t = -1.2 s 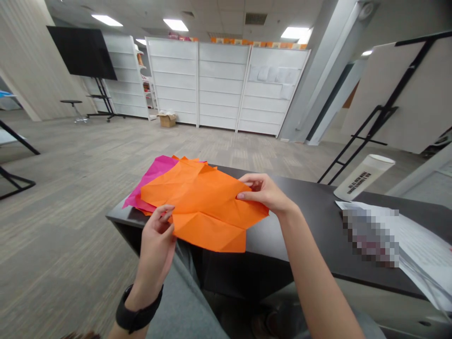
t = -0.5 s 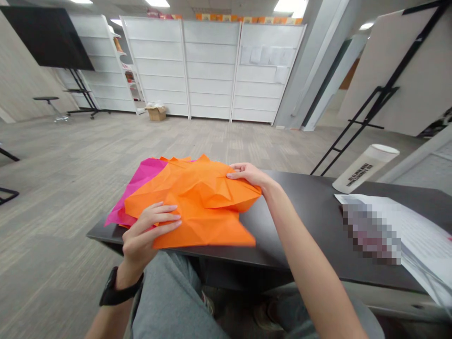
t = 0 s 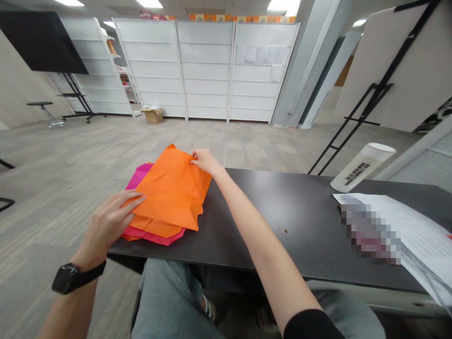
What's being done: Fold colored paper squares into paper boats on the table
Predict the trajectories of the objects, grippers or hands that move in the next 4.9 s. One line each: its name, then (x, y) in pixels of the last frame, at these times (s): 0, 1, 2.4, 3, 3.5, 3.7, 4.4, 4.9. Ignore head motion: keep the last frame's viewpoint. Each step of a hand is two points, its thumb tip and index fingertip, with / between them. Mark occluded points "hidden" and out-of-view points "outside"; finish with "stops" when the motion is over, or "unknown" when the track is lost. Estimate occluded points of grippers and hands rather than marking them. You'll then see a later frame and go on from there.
orange paper square: (172, 188) (170, 194) (171, 197) (173, 196) (171, 200) stops
left hand: (133, 210)/(147, 202) (144, 218)/(138, 202) unknown

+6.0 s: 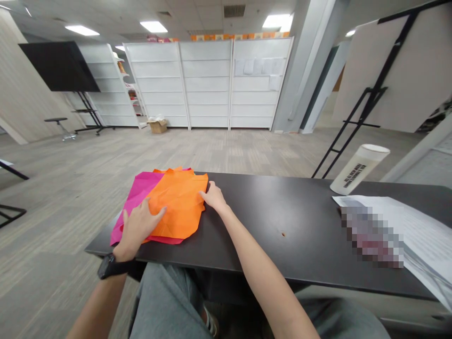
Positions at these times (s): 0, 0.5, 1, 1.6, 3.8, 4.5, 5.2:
orange paper square: (177, 202) (174, 195) (241, 197) (256, 233) (267, 221) (266, 216) (265, 217)
left hand: (165, 208)/(151, 199) (164, 194)/(142, 179) unknown
right hand: (202, 192)/(209, 183) (202, 179)/(200, 174) (267, 179)/(261, 177) (278, 238)/(267, 224) (290, 223)/(290, 232) (288, 233)/(284, 232) (289, 230)/(283, 226)

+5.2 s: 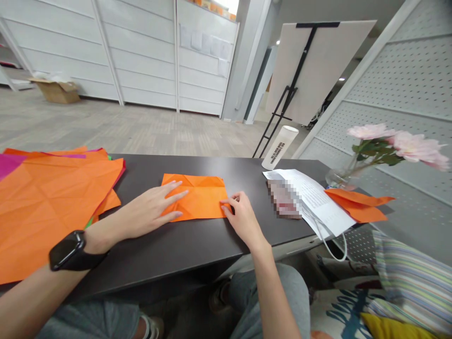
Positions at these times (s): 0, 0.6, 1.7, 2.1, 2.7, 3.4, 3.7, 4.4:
orange paper square: (195, 197) (193, 198) (191, 215) (189, 220) (189, 229) (196, 207) (195, 213) (196, 205)
left hand: (179, 212)/(186, 196) (170, 215)/(184, 205) (174, 210)/(182, 203) (165, 223)/(184, 206) (173, 235)/(184, 213) (176, 226)/(184, 223) (170, 216)/(183, 215) (177, 207)/(178, 185)
right hand: (226, 207)/(221, 203) (208, 228)/(206, 209) (217, 221)/(201, 211) (218, 238)/(199, 216) (216, 260)/(197, 237) (214, 220)/(206, 217) (215, 231)/(200, 218) (225, 208)/(216, 193)

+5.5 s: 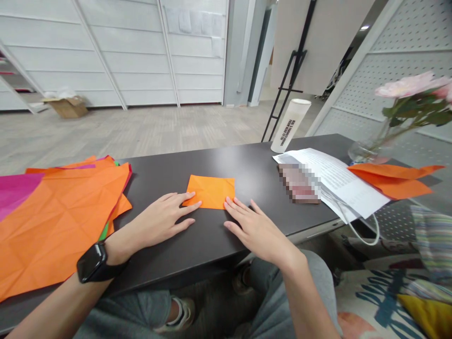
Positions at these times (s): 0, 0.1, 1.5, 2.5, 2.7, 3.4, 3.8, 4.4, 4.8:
orange paper square: (211, 192) (209, 194) (207, 202) (195, 186) (197, 186) (200, 199) (203, 198) (200, 203) (202, 202)
left hand: (193, 220)/(202, 205) (189, 221)/(199, 209) (193, 221)/(203, 219) (190, 202)/(199, 189) (191, 207)/(200, 206) (163, 217)/(187, 212) (184, 209)/(189, 193) (177, 219)/(187, 223) (192, 204)/(192, 190)
right hand: (225, 224)/(221, 205) (227, 220)/(224, 202) (243, 213)/(223, 204) (223, 200)/(215, 182) (213, 207)/(207, 194) (212, 213)/(209, 210) (211, 215)/(204, 208) (214, 212)/(205, 208) (208, 221)/(202, 209)

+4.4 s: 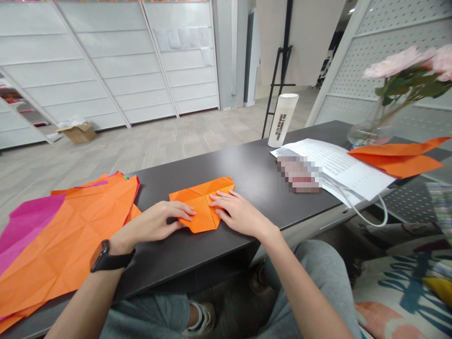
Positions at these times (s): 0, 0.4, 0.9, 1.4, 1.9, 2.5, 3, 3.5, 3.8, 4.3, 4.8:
orange paper square: (203, 203) (204, 203) (205, 200) (204, 200) (205, 202) (209, 200) (211, 203) (211, 199) (208, 195) (206, 200) (206, 201)
left hand: (183, 220)/(193, 223) (196, 205)/(194, 193) (200, 223)/(208, 208) (203, 230)/(214, 210) (208, 238)/(218, 211) (201, 216)/(211, 207) (194, 221)/(202, 208) (192, 212)/(198, 206) (185, 195)/(181, 187) (183, 200)/(177, 191) (188, 221)/(194, 206)
right hand: (217, 210)/(208, 208) (212, 219)/(205, 209) (213, 213)/(207, 205) (212, 207)/(206, 204) (225, 191)/(215, 187) (226, 208)/(216, 203) (229, 223)/(228, 196) (235, 208)/(225, 204) (232, 191)/(230, 185) (229, 194)/(227, 189) (230, 222)/(223, 202)

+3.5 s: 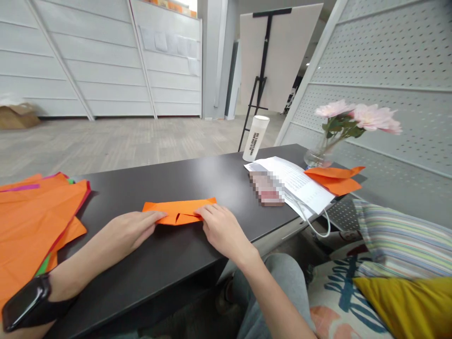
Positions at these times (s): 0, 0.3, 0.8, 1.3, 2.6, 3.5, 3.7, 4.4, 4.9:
orange paper square: (180, 211) (176, 207) (173, 212) (174, 213) (175, 219) (174, 213) (176, 212) (175, 209) (175, 208)
left hand: (155, 226)/(163, 218) (148, 205)/(145, 196) (145, 211)/(140, 200) (148, 236)/(158, 218) (145, 241)/(143, 239) (143, 237)/(148, 228) (133, 236)/(150, 223) (138, 218)/(149, 211) (137, 215)/(149, 209)
right hand: (205, 220)/(194, 216) (203, 203)/(201, 196) (200, 205)/(199, 200) (198, 237)/(193, 213) (199, 239)/(200, 229) (216, 221)/(202, 215) (209, 225)/(201, 211) (211, 211)/(206, 216) (214, 209)/(211, 213)

